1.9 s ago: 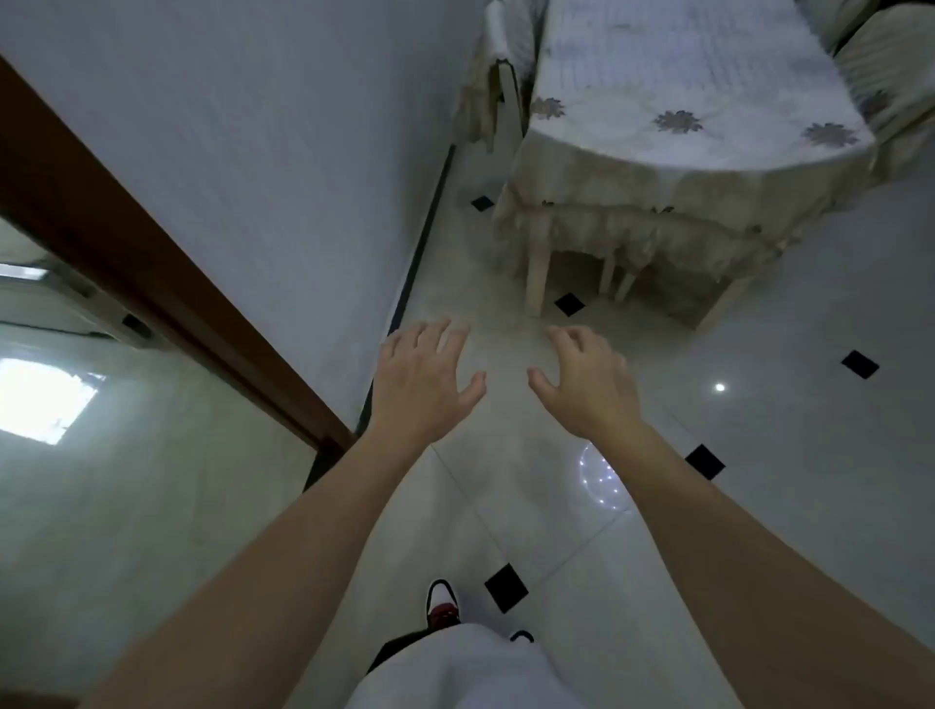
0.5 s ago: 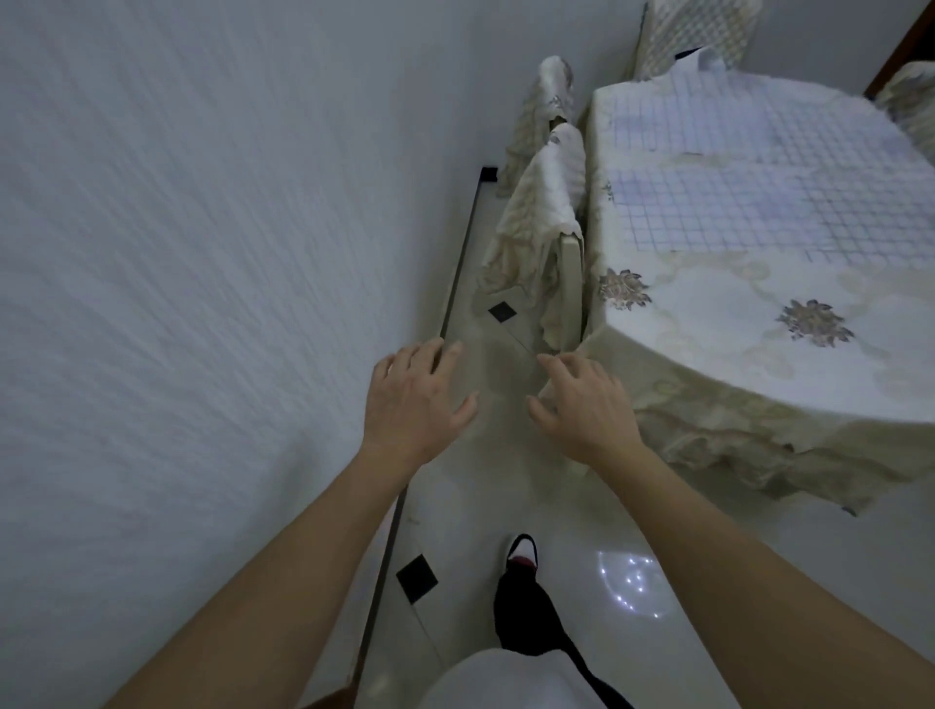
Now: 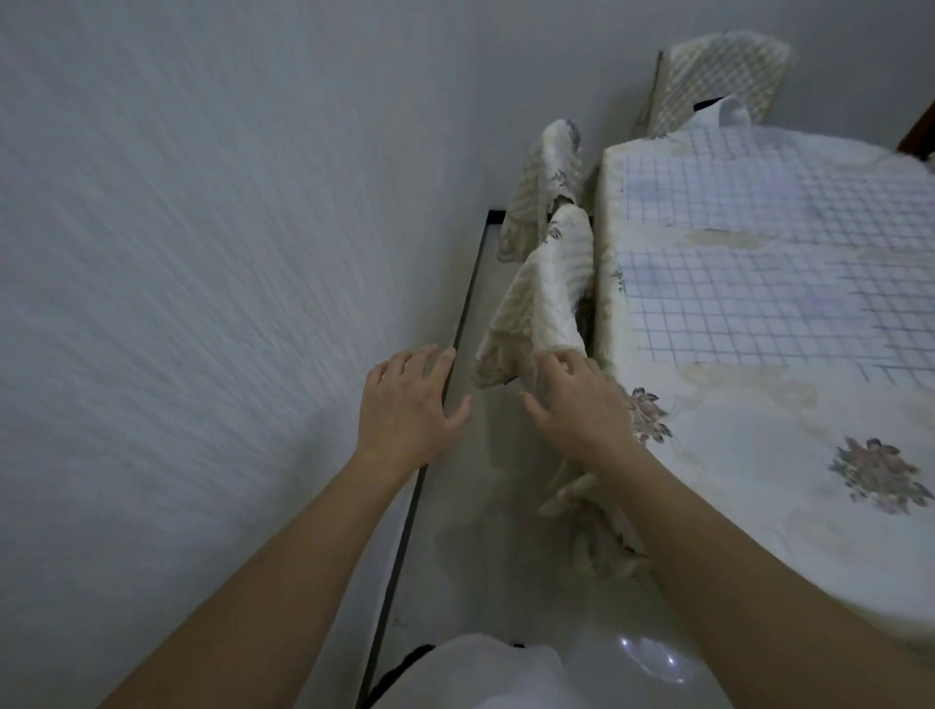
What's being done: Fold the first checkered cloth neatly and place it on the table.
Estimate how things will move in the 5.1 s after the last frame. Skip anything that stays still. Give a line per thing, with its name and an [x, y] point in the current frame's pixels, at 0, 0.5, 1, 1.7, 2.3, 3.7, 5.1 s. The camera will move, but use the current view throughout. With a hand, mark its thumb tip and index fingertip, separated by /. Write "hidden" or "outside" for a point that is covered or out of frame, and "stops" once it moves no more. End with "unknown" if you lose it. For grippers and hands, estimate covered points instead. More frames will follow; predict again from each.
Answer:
white checkered cloth: [738, 304] [738, 304] [738, 304] [738, 304] [738, 304] [733, 316] [670, 330]
left hand: [465, 396]/[442, 355] [478, 274]/[464, 250] [506, 209]/[506, 188] [603, 180]/[618, 166] [632, 255]/[664, 254] [632, 259]/[638, 268] [725, 252]/[711, 251]
right hand: [524, 395]/[538, 359] [524, 288]/[537, 266] [549, 227]/[568, 219] [627, 226]/[652, 223] [651, 307]/[684, 313] [642, 350]/[652, 343] [741, 331]/[737, 335]

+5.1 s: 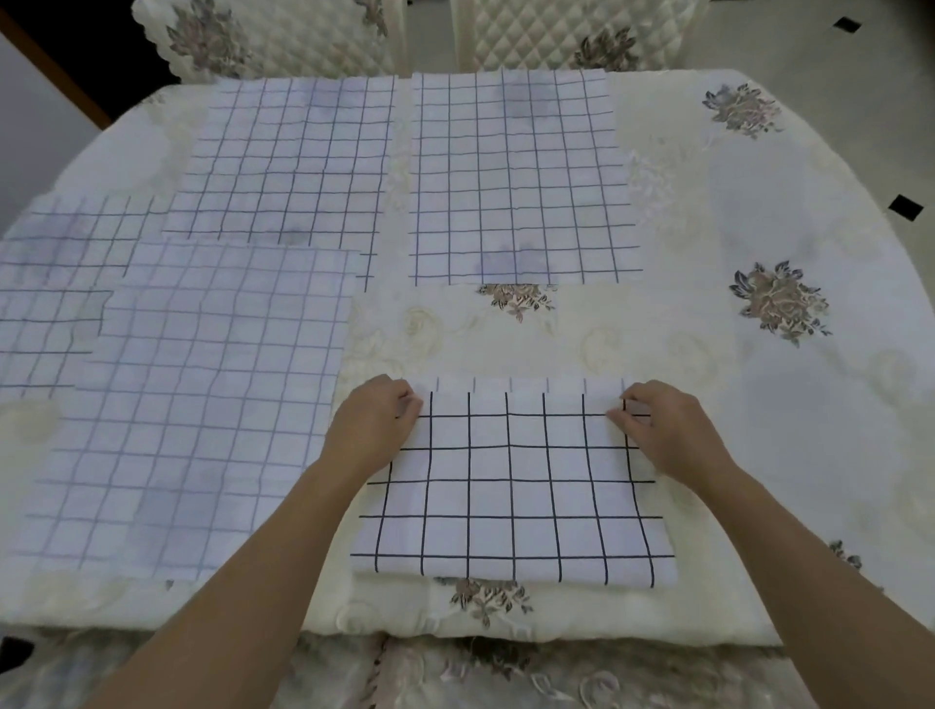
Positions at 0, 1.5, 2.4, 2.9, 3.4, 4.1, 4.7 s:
white checkered cloth: [513, 479] [512, 484] [510, 472] [510, 478] [518, 488] [539, 523] [548, 519]
left hand: [412, 399]/[402, 419] [443, 532]/[420, 469] [427, 432]/[399, 379] [469, 493]/[449, 434] [553, 457]/[567, 419] [631, 478]/[669, 469] [643, 483]/[675, 481]
right hand: [611, 411]/[618, 418] [581, 526]/[616, 466] [596, 433]/[632, 383] [549, 500]/[587, 444] [674, 517]/[709, 486] [654, 517]/[680, 517] [659, 513]/[665, 519]

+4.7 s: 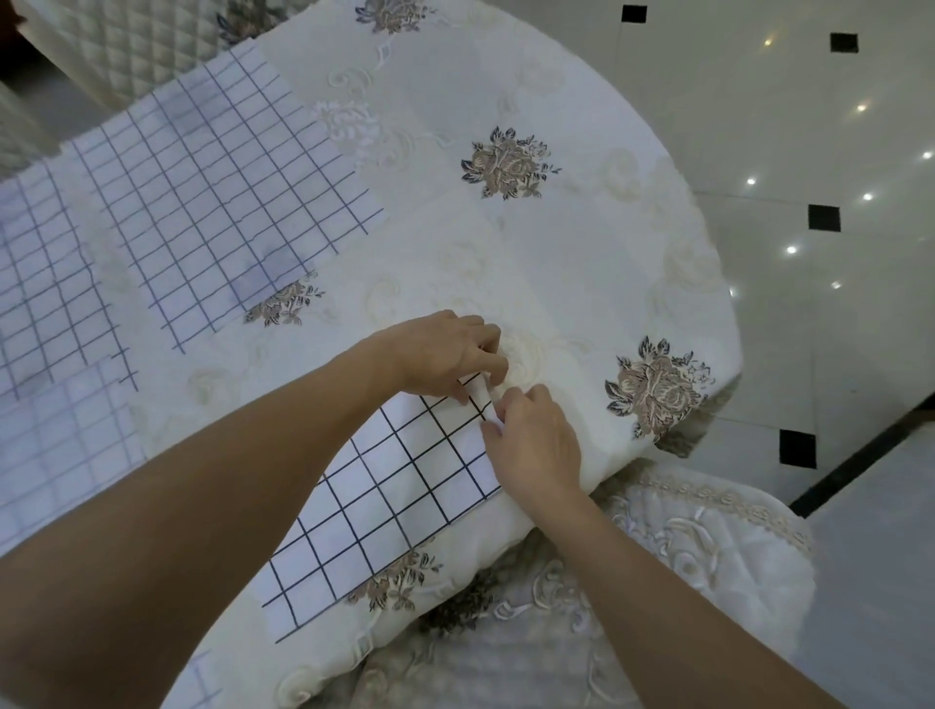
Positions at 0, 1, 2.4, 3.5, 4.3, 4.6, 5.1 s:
white checkered cloth: [383, 490] [418, 432] [402, 451] [394, 456] [382, 462] [390, 459] [398, 454]
left hand: [471, 396]/[497, 377] [481, 431]/[493, 412] [310, 453]/[337, 394] [320, 514]/[321, 486] [316, 542]/[324, 519] [404, 437]/[409, 386] [411, 441]/[409, 381]
right hand: [489, 414]/[502, 414] [509, 322]/[505, 341] [400, 513]/[405, 480] [423, 541]/[421, 553] [403, 551]/[408, 552] [396, 552]/[409, 550] [388, 455]/[428, 397]

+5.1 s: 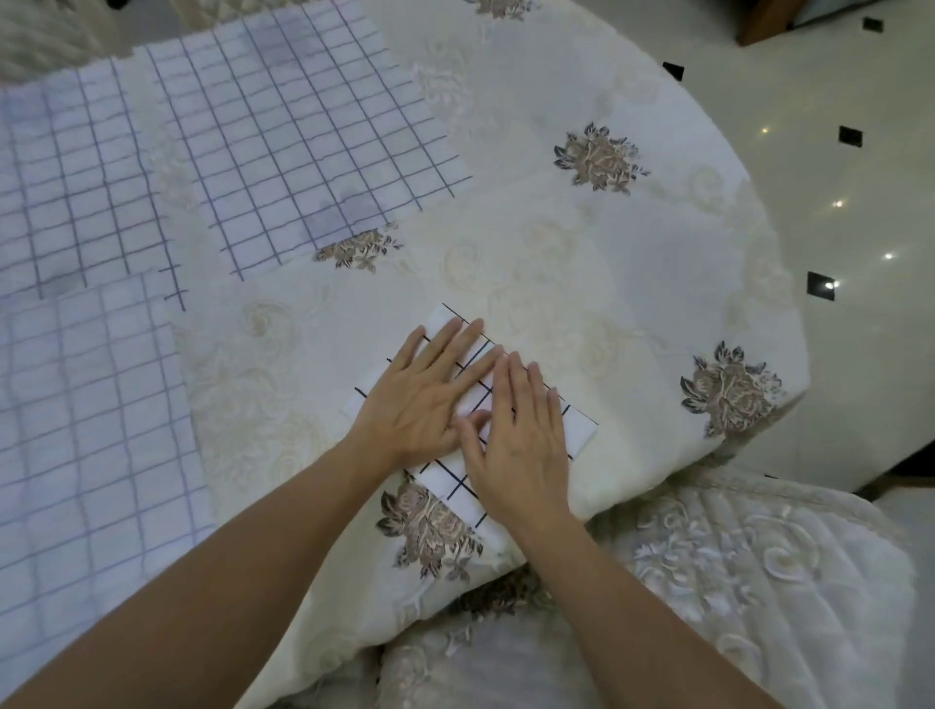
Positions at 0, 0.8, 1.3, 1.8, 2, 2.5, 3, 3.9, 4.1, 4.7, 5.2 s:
white checkered cloth: [470, 417] [477, 422] [471, 417] [463, 424] [461, 432] [478, 420] [474, 420] [465, 411] [447, 398] [435, 390] [439, 398]
left hand: [485, 406]/[489, 345] [455, 375]/[443, 313] [456, 413]/[455, 355] [414, 390]/[376, 344] [404, 412]/[361, 376] [437, 410]/[371, 381] [403, 384]/[366, 361] [412, 363]/[389, 350] [397, 338]/[378, 343] [476, 399]/[479, 375] [494, 388]/[488, 364]
right hand: [467, 414]/[509, 363] [512, 447]/[569, 391] [467, 445]/[514, 387] [526, 430]/[564, 382] [481, 367]/[477, 317] [442, 369]/[433, 298] [421, 352]/[400, 327] [416, 342]/[419, 325] [423, 334]/[398, 317] [408, 320]/[417, 318] [397, 322]/[411, 330]

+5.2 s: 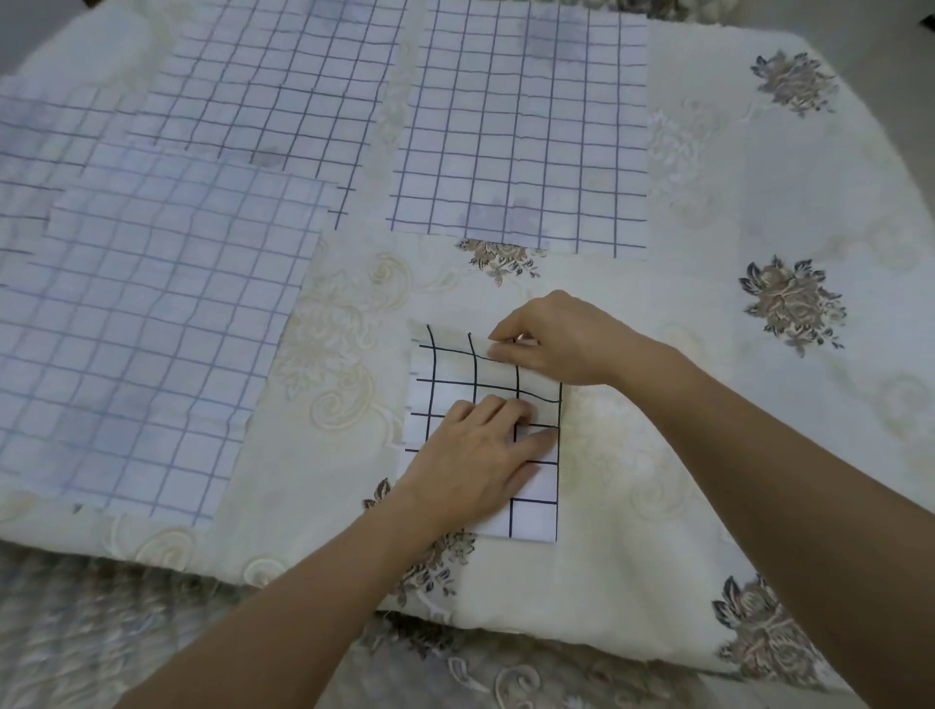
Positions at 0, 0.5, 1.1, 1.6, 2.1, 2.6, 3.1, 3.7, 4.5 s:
white checkered cloth: [482, 436] [478, 478] [475, 477] [475, 479] [484, 478] [473, 470] [480, 477] [472, 469] [477, 480]
left hand: [536, 460]/[546, 434] [452, 441]/[466, 377] [431, 508]/[453, 456] [437, 533]/[451, 474] [480, 483]/[472, 412] [469, 479]/[460, 411] [454, 487]/[443, 422] [467, 487]/[452, 417] [429, 502]/[405, 426]
right hand: [488, 348]/[496, 361] [500, 430]/[481, 418] [528, 520]/[508, 474] [514, 535]/[504, 490] [513, 522]/[508, 482] [457, 472]/[503, 418] [531, 481]/[570, 428] [452, 480]/[494, 418] [518, 468]/[568, 407]

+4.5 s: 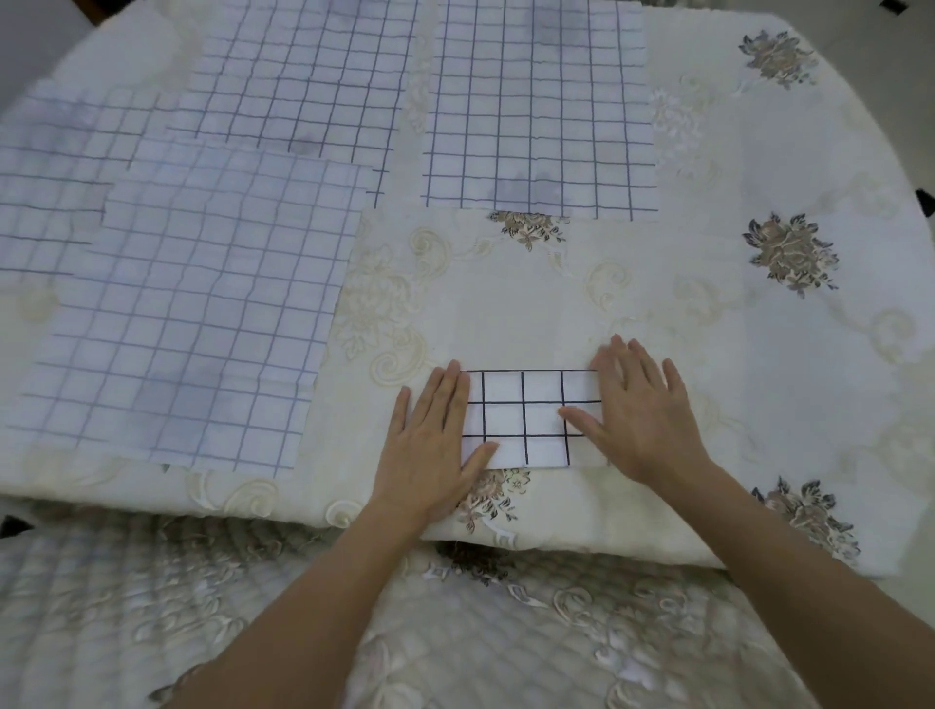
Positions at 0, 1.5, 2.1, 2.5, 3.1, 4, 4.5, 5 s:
white checkered cloth: [529, 418] [591, 424] [661, 483] [786, 552] outside outside outside outside
left hand: [488, 440]/[460, 376] [530, 383]/[559, 401] [603, 426]/[600, 471] [743, 473]/[718, 524] outside outside outside outside
right hand: [566, 404]/[603, 352] [628, 415]/[600, 395] [736, 449]/[681, 475] [877, 545]/[853, 601] outside outside outside outside

